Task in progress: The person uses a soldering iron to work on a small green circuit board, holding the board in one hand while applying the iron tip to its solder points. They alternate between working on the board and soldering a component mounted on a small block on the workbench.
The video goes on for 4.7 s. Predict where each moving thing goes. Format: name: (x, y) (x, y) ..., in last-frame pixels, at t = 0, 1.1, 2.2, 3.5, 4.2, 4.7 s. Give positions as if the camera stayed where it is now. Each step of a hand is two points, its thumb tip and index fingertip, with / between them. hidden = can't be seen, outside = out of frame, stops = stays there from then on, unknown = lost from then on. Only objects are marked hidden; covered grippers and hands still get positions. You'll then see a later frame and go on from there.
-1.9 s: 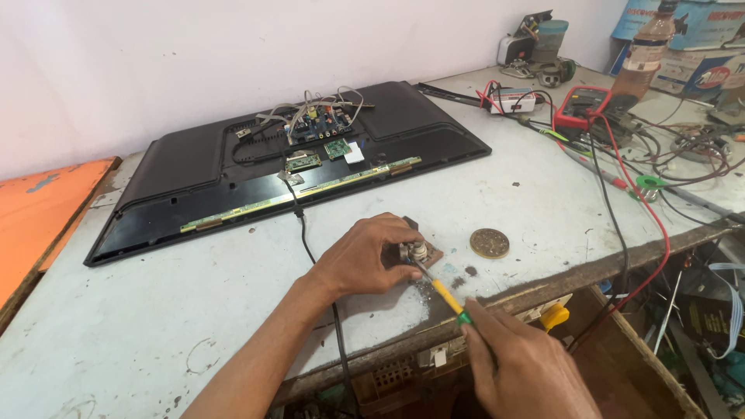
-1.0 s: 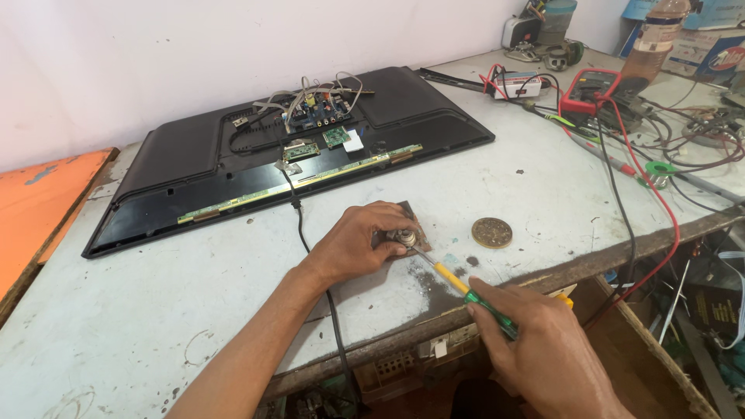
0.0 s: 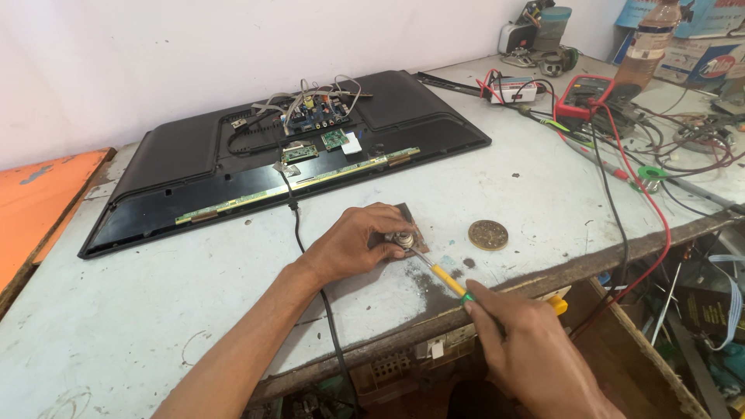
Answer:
small green circuit board: (406, 236) (406, 242) (417, 236) (405, 248) (400, 253) (397, 255)
green and yellow screwdriver: (466, 297) (469, 315) (483, 285) (446, 310) (436, 317) (430, 318)
left hand: (405, 259)/(421, 230) (394, 258)/(419, 237) (407, 252)/(414, 230) (386, 265)/(403, 242) (384, 270)/(399, 246) (379, 271)/(393, 250)
right hand: (468, 302)/(469, 277) (474, 326)/(470, 294) (486, 298)/(482, 275) (447, 327)/(455, 308) (443, 339)/(450, 318) (460, 376)/(448, 310)

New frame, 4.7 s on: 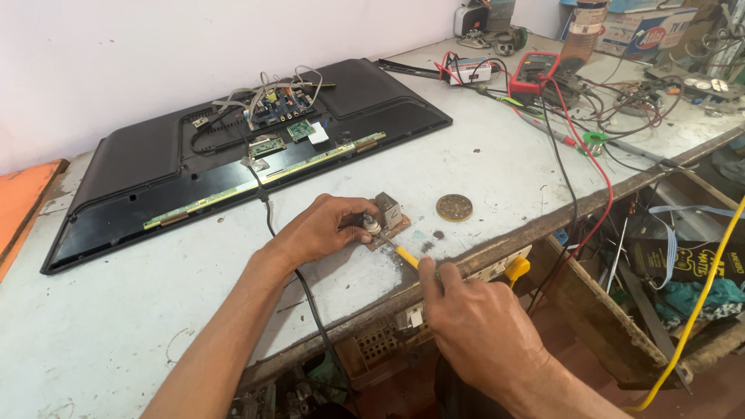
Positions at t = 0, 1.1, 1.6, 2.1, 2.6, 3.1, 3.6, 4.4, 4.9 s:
small green circuit board: (384, 222) (380, 225) (383, 224) (385, 223) (389, 222) (381, 173) (380, 172) (379, 166) (378, 159)
green and yellow screwdriver: (419, 267) (411, 265) (411, 262) (415, 262) (476, 237) (508, 174) (514, 178) stops
left hand: (370, 238)/(381, 218) (367, 242)/(376, 222) (366, 239)/(378, 223) (372, 239)/(382, 223) (372, 238)/(380, 218) (356, 178)/(377, 156) (353, 169)/(381, 160) (355, 164)/(382, 154) (354, 158)/(380, 147)
right hand: (450, 314)/(434, 260) (444, 313)/(430, 265) (444, 308)/(436, 267) (452, 306)/(436, 255) (488, 249)/(485, 226) (519, 186)/(515, 168) (521, 169)/(529, 143) (468, 189)/(475, 179) (464, 183)/(470, 180)

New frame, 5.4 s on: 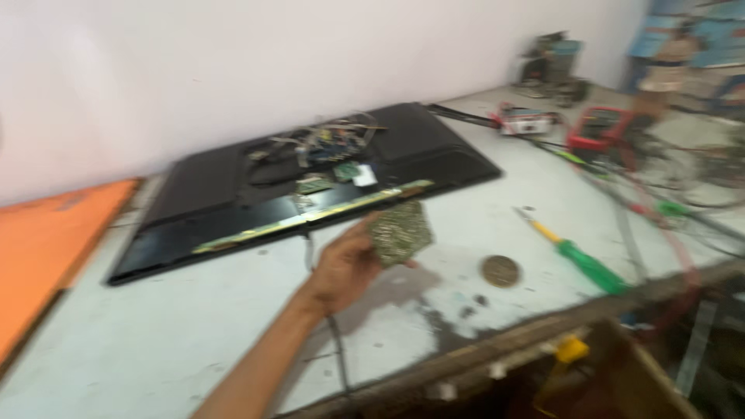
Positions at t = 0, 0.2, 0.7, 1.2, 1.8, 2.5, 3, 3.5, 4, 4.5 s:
small green circuit board: (400, 233) (399, 244) (388, 256) (395, 269) (402, 277) (407, 282) stops
yellow soldering iron: hidden hidden outside (703, 397) (600, 333) (535, 365) (529, 358) (525, 357) (513, 368) (513, 365)
left hand: (375, 234)/(401, 211) (374, 246)/(403, 227) (362, 256)/(392, 240) (373, 269)/(396, 259) (380, 277)/(405, 270) (380, 276)/(413, 270) (380, 277)/(412, 272) (380, 278)/(409, 275) (382, 280)/(405, 279) (383, 276)/(414, 272)
right hand: (679, 268)/(660, 266) outside outside outside (639, 318)/(631, 320) (582, 361)/(581, 362) (576, 357)/(574, 356) (566, 353)/(559, 345) (548, 372)/(546, 358) (547, 366)/(547, 357)

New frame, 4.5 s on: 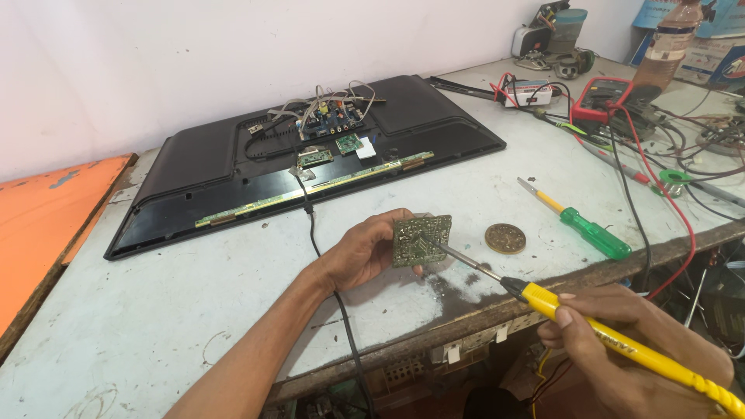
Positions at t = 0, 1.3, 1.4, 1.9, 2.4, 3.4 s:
yellow soldering iron: (544, 301) (547, 310) (547, 310) (543, 311) stops
left hand: (396, 236)/(427, 232) (395, 221)/(425, 222) (399, 215)/(430, 218) (403, 211)/(420, 221) (403, 213)/(418, 222) (399, 216)/(425, 215)

